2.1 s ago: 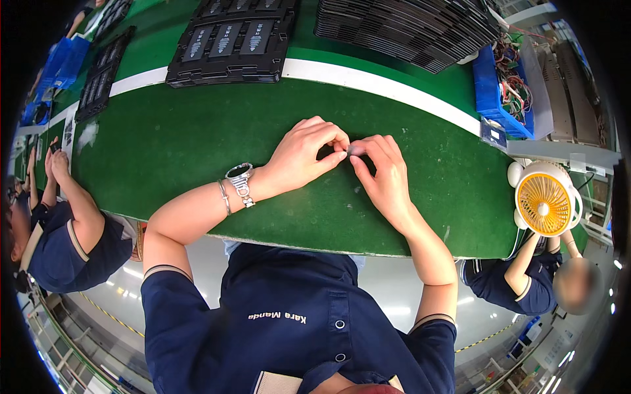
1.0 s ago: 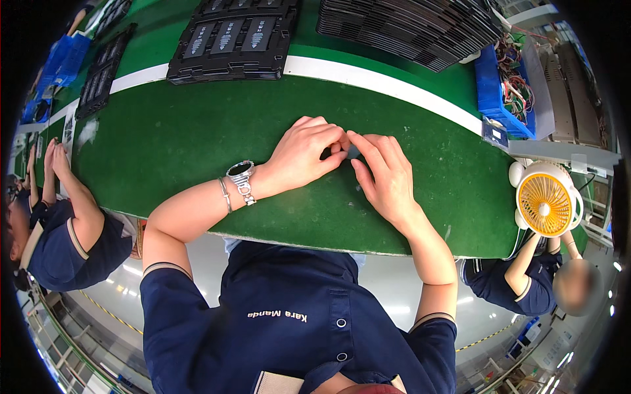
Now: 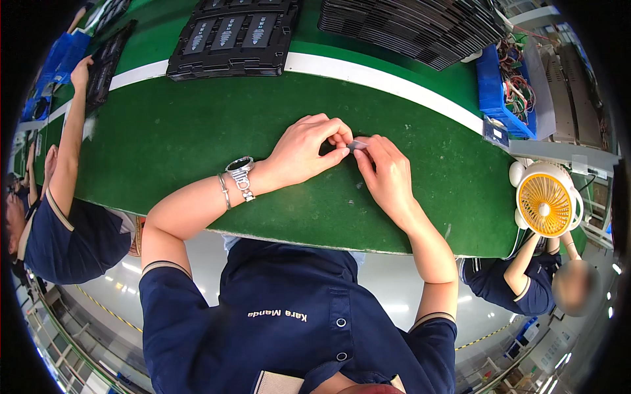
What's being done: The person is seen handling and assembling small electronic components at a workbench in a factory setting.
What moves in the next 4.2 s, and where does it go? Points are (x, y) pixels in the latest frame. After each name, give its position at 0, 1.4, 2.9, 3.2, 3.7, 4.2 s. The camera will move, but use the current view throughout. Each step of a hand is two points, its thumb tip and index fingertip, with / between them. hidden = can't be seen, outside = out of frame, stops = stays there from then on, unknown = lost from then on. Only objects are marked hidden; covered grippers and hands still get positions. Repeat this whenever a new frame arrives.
left hand: (346, 149)/(342, 142) (337, 143)/(338, 133) stops

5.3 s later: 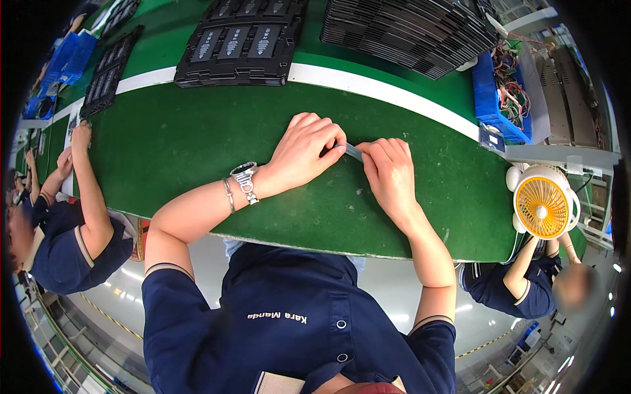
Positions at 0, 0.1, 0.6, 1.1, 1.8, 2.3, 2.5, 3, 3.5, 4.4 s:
small translucent plastic film strip: (354, 153) (353, 153) (354, 150) (364, 136) (357, 141) (352, 149) (341, 171) (340, 135) (345, 115) (343, 127)
left hand: (340, 148)/(337, 143) (341, 147)/(334, 144) (341, 149)/(334, 146) (290, 96)/(273, 54) (293, 105)/(291, 62) (326, 144)/(334, 100) (331, 182)/(347, 155) (341, 149)/(350, 136) (340, 123)/(354, 113) (338, 129)/(352, 130)
right hand: (365, 156)/(362, 149) (364, 155)/(361, 150) (366, 153)/(365, 149) (375, 142)/(373, 138) (369, 147)/(369, 144) (364, 155)/(361, 153) (353, 167)/(349, 169) (349, 143)/(339, 149) (354, 123)/(341, 129) (345, 138)/(338, 148)

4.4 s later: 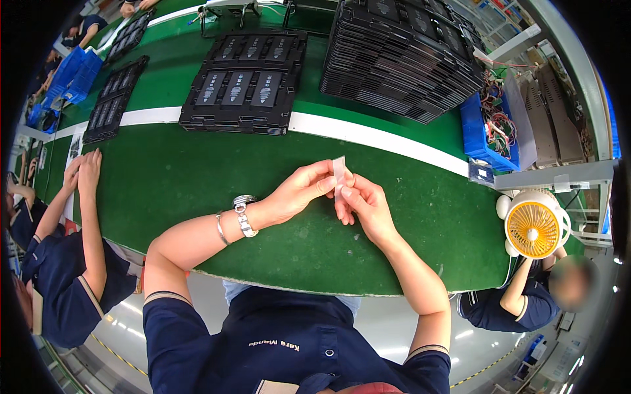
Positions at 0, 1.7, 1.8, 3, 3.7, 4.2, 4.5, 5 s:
small translucent plastic film strip: (340, 175) (343, 184) (343, 184) (339, 202) (337, 199) (338, 196) (336, 190) (344, 193)
left hand: (336, 178)/(349, 178) (340, 189)/(349, 187) (340, 190)/(349, 188) (338, 194)/(344, 197) (337, 190)/(345, 197) (336, 187)/(347, 192) (332, 182)/(343, 185) (338, 187)/(356, 189)
right hand: (343, 186)/(336, 195) (343, 192)/(342, 206) (343, 193)/(342, 207) (329, 225)/(349, 164) (328, 223)/(348, 164) (330, 220)/(349, 166) (341, 201)/(345, 193) (348, 201)/(335, 211)

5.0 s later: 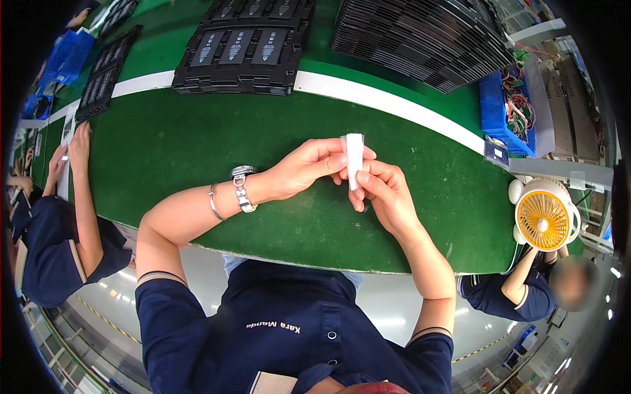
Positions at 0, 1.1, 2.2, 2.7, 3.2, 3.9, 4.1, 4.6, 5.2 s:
small translucent plastic film strip: (355, 161) (341, 162) (341, 161) (339, 168) (338, 175) (345, 150) stops
left hand: (349, 155)/(368, 158) (343, 153)/(351, 171) (346, 159)/(357, 173) (348, 165)/(355, 177) (347, 179)/(358, 158) (331, 149)/(342, 131) (329, 147)/(329, 134) (332, 153)/(332, 140) (332, 152)/(332, 142)
right hand: (359, 170)/(344, 180) (343, 178)/(347, 181) (330, 192)/(344, 138) (321, 197)/(335, 143) (339, 189)/(341, 165) (365, 159)/(367, 156) (366, 158)/(369, 154) (362, 162)/(360, 151) (365, 164)/(358, 149)

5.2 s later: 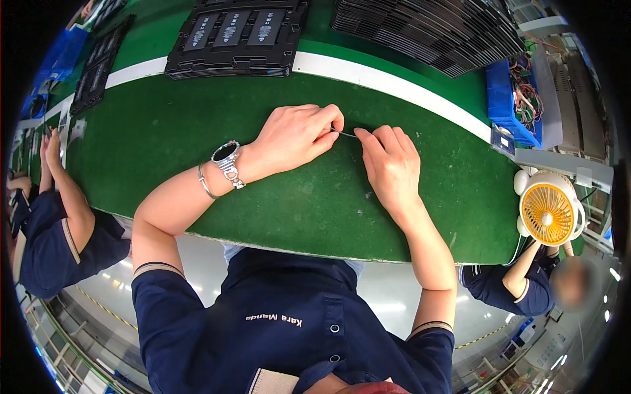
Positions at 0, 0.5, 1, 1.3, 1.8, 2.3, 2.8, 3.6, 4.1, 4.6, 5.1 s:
small translucent plastic film strip: (347, 135) (348, 136) (351, 135) (352, 136) (355, 126) (463, 127) (474, 134) (423, 122) (422, 119) (430, 112) (440, 114)
right hand: (367, 148)/(360, 132) (366, 144)/(361, 128) (367, 142)/(369, 139) (368, 143)/(371, 140) (381, 135)/(383, 133) (467, 137)/(467, 137) (477, 143)/(477, 143) (439, 131)/(442, 130) (442, 132)/(445, 132) (440, 127)/(444, 129) (448, 128)/(451, 130)

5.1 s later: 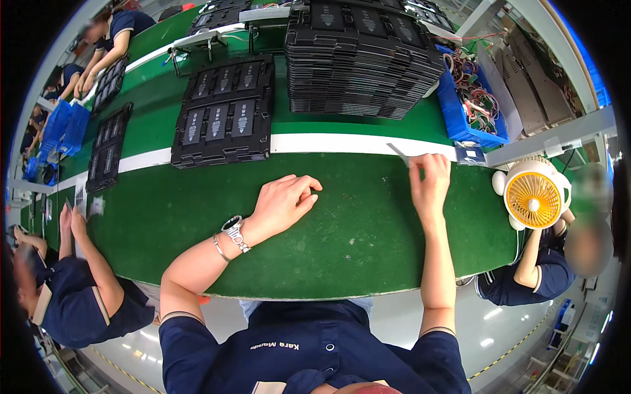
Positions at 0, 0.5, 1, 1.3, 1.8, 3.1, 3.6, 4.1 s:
small translucent plastic film strip: (399, 155) (421, 160) (427, 163) (433, 160) (431, 161) stops
left hand: (313, 198)/(313, 190) (312, 198)/(313, 191) (311, 199)/(313, 191) (311, 198)/(313, 190) (311, 194)/(311, 186) (325, 206)/(338, 193) stops
right hand: (412, 163)/(414, 164) (430, 164)/(431, 165) (436, 166)/(436, 166) (440, 167)/(441, 164) (441, 163)/(444, 167) (303, 225)/(314, 211) (304, 223)/(307, 207) (305, 221)/(307, 204)

